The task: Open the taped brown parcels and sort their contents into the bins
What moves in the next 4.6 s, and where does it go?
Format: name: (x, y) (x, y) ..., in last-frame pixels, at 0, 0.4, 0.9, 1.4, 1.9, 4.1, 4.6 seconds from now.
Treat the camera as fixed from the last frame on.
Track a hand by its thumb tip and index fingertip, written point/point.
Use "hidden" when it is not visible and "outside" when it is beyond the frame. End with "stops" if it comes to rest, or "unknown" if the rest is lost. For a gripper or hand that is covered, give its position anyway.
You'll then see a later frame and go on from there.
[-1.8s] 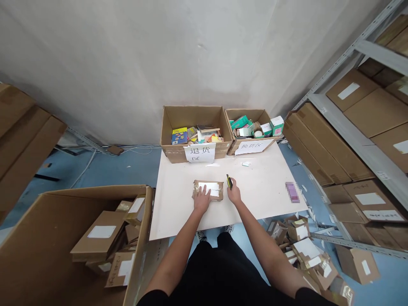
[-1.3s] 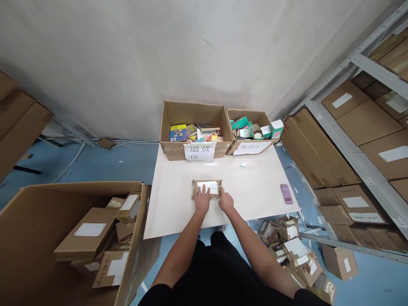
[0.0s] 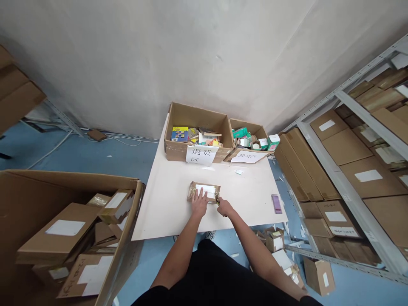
small taped brown parcel: (205, 193) (205, 193) (205, 193) (221, 201) (225, 199) stops
black and yellow utility knife: (218, 200) (225, 198) (221, 200) (232, 187) (230, 196) (252, 197) (252, 197)
left hand: (207, 199)/(207, 191) (207, 195)/(206, 189) (205, 192)/(201, 184) (218, 200)/(212, 203) (222, 200)/(220, 207) unknown
right hand: (221, 209)/(218, 200) (223, 202)/(228, 194) (214, 199)/(222, 195) (230, 191)/(235, 185) (232, 202)/(228, 193) (238, 199)/(235, 197) (235, 205)/(234, 198)

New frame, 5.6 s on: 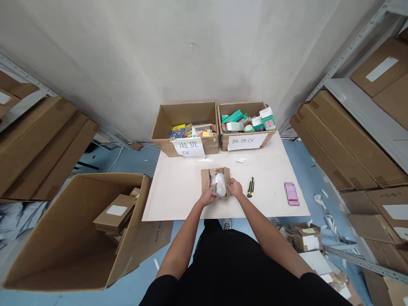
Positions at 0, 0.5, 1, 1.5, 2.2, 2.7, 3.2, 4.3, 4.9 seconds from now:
small taped brown parcel: (216, 183) (216, 185) (218, 186) (218, 185) (218, 186) (217, 186) (217, 185) (213, 182) (208, 179)
white wrapping sheet: (219, 183) (217, 181) (217, 183) (217, 183) (217, 180) (217, 181) (216, 182) (212, 181) (209, 178)
left hand: (214, 199)/(220, 196) (219, 203)/(219, 202) (220, 205)/(221, 199) (220, 204)/(221, 199) (221, 205)/(221, 202) (220, 204)/(220, 201) (222, 204)/(221, 201) (216, 198)/(219, 198) (212, 194)/(214, 194)
right hand: (228, 186)/(228, 179) (223, 194)/(219, 184) (224, 197)/(215, 181) (224, 195)/(216, 181) (223, 194)/(217, 183) (223, 192)/(222, 193) (225, 182)/(221, 178) (221, 190)/(216, 178) (224, 188)/(216, 176)

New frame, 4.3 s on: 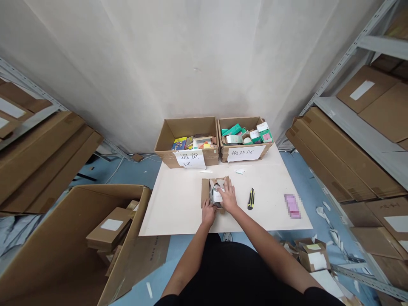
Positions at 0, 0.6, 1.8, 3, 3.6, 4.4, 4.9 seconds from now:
small taped brown parcel: (214, 193) (209, 190) (189, 195) stops
white and green product box: (217, 196) (219, 193) (226, 193) stops
white wrapping sheet: (213, 192) (210, 189) (191, 196) (197, 194) (190, 194) stops
left hand: (217, 210)/(220, 210) (213, 206)/(215, 206) (218, 201)/(218, 188) (194, 196)/(193, 184) (227, 196)/(228, 186) (222, 197)/(226, 183) (223, 197)/(226, 184)
right hand: (222, 202)/(217, 190) (225, 199)/(218, 187) (225, 196)/(231, 185) (227, 198)/(226, 184) (229, 202)/(229, 190) (227, 190)/(231, 182) (232, 191)/(230, 189)

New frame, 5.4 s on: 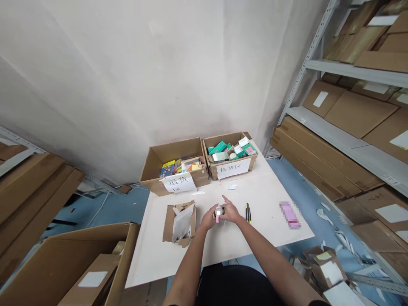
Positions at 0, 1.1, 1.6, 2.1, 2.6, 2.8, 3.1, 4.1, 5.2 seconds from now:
pink bottle with silver cap: (219, 213) (216, 194) (219, 189) (220, 190) (223, 190) (225, 188) (224, 189) (215, 202) hidden
left hand: (220, 220)/(219, 205) (222, 189)/(204, 169) (225, 186)/(214, 169) (225, 186)/(203, 162) (226, 186)/(205, 164) (227, 186)/(206, 166) (226, 186)/(207, 168) (216, 200)/(210, 187) (215, 208)/(213, 206)
right hand: (220, 217)/(221, 212) (221, 198)/(222, 180) (218, 207)/(226, 178) (219, 204)/(230, 176) (220, 206)/(233, 179) (219, 206)/(234, 180) (219, 207)/(233, 180) (223, 214)/(226, 208) (223, 210)/(221, 211)

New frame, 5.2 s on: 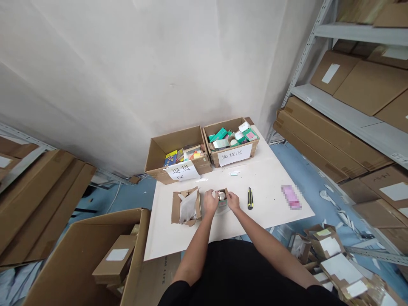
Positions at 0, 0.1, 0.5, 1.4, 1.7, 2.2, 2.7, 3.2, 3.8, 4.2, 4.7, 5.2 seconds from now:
white and green product box: (221, 200) (219, 199) (220, 198) (220, 197) (220, 197) (220, 198) (221, 197) (220, 185) (213, 138) stops
left hand: (218, 192)/(215, 191) (216, 192)/(216, 194) (219, 192)/(218, 191) (218, 203)/(218, 195) (218, 199)/(218, 195) (219, 201)/(220, 199) (218, 203)/(218, 198) (217, 190)/(212, 182) (196, 134)/(191, 123) (195, 159)/(193, 150) (180, 205)/(179, 196) (188, 227)/(192, 223)
right hand: (225, 194)/(223, 196) (219, 202)/(219, 192) (222, 205)/(220, 194) (227, 201)/(224, 193) (226, 202)/(222, 194) (225, 201)/(223, 192) (226, 205)/(223, 198) (221, 189)/(222, 184) (218, 136)/(222, 124) (210, 159)/(211, 145) (187, 201)/(182, 192) (202, 228)/(196, 222)

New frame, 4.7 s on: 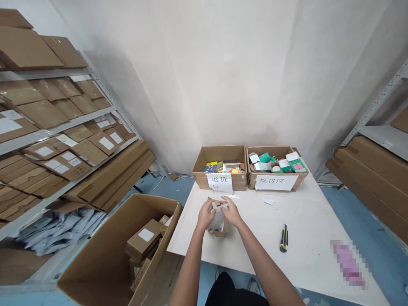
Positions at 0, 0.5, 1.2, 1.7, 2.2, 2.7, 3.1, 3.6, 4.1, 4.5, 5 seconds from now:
small taped brown parcel: (218, 219) (223, 219) (266, 205) outside hidden hidden hidden hidden hidden hidden hidden
white wrapping sheet: (217, 221) (219, 216) (271, 206) hidden hidden hidden hidden hidden hidden hidden hidden
left hand: (214, 209)/(215, 200) (212, 235)/(216, 233) (251, 239)/(257, 241) unknown
right hand: (221, 208)/(219, 198) (224, 243)/(220, 234) (269, 252)/(269, 249) unknown

